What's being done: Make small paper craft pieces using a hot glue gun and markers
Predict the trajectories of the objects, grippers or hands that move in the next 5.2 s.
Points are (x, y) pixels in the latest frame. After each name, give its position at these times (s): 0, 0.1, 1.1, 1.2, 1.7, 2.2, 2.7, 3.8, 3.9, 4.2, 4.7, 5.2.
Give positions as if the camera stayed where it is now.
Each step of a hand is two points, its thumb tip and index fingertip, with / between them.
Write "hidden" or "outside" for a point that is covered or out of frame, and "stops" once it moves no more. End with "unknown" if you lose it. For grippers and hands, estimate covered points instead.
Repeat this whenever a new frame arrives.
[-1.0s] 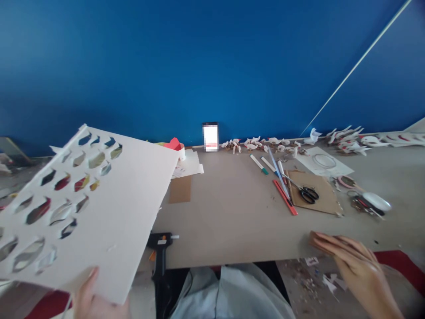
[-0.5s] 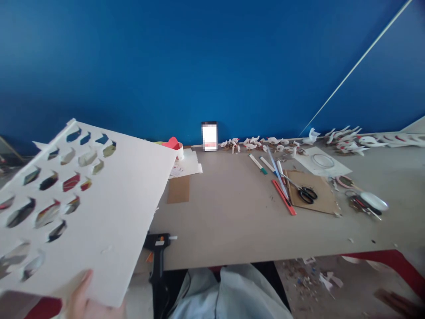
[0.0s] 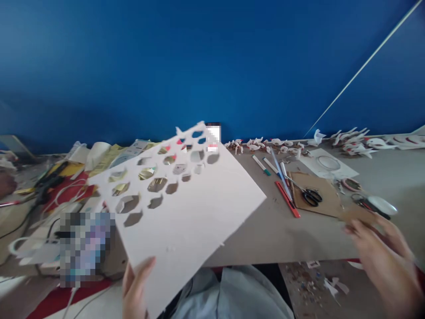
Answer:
white sheet with leaf-shaped cutouts: (183, 208) (200, 212) (228, 202) (227, 202) (227, 202) (227, 202) (227, 202) (225, 197) (226, 197) (226, 196) (226, 198) (230, 195)
small brown cardboard piece: (357, 217) (314, 199) (233, 196) (227, 203) (212, 228) (205, 233) (192, 169) (192, 160) stops
left hand: (152, 260)/(145, 248) (166, 252)/(160, 238) (193, 227)/(191, 215) (195, 229)/(195, 217) (210, 233)/(206, 246) (202, 238)/(203, 249) (213, 263)/(218, 247) (213, 240)/(213, 222) (216, 237)/(213, 216) (213, 236)/(211, 216) (198, 231)/(200, 220) (201, 248)/(201, 229)
right hand: (346, 225)/(350, 203) (322, 210)/(323, 192) (240, 196)/(239, 195) (233, 201)/(233, 201) (216, 228)/(212, 231) (216, 231)/(214, 227) (200, 170)/(198, 171) (258, 206)/(257, 195) (257, 208)/(257, 196) (259, 207)/(261, 195) (262, 206)/(269, 195) (267, 204)/(280, 191)

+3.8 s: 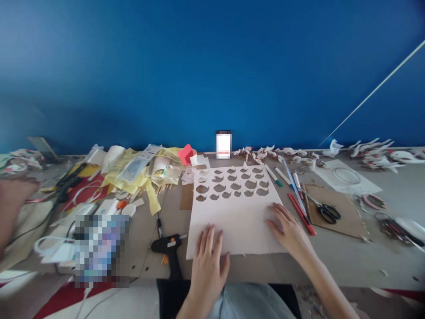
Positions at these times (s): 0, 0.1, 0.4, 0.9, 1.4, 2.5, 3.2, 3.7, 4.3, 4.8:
white sheet with leaf-shaped cutouts: (236, 208) (236, 207) (236, 207) (236, 209) (240, 206) (255, 245) stops
black hot glue gun: (169, 245) (169, 245) (169, 245) (169, 245) (169, 245) (167, 251) (164, 254) (169, 246) (168, 231) (164, 220)
black pen: (159, 225) (159, 225) (159, 225) (159, 225) (159, 225) (159, 225) (161, 227) (163, 200) (251, 182) (280, 231)
left hand: (222, 252)/(223, 234) (225, 250)/(223, 227) (222, 248)/(221, 227) (207, 242)/(210, 231) (211, 261)/(211, 241) (170, 269)/(162, 263) (169, 274)/(159, 270) (172, 265)/(164, 259) (172, 244)/(159, 236) (184, 241)/(172, 224)
right hand: (269, 219)/(269, 207) (269, 221)/(268, 208) (270, 220)/(273, 207) (274, 219)/(282, 208) (280, 218)/(294, 205) (222, 194)/(220, 192) (161, 221)/(160, 226) (169, 195)/(163, 197) (250, 185)/(242, 182) (275, 235)/(264, 224)

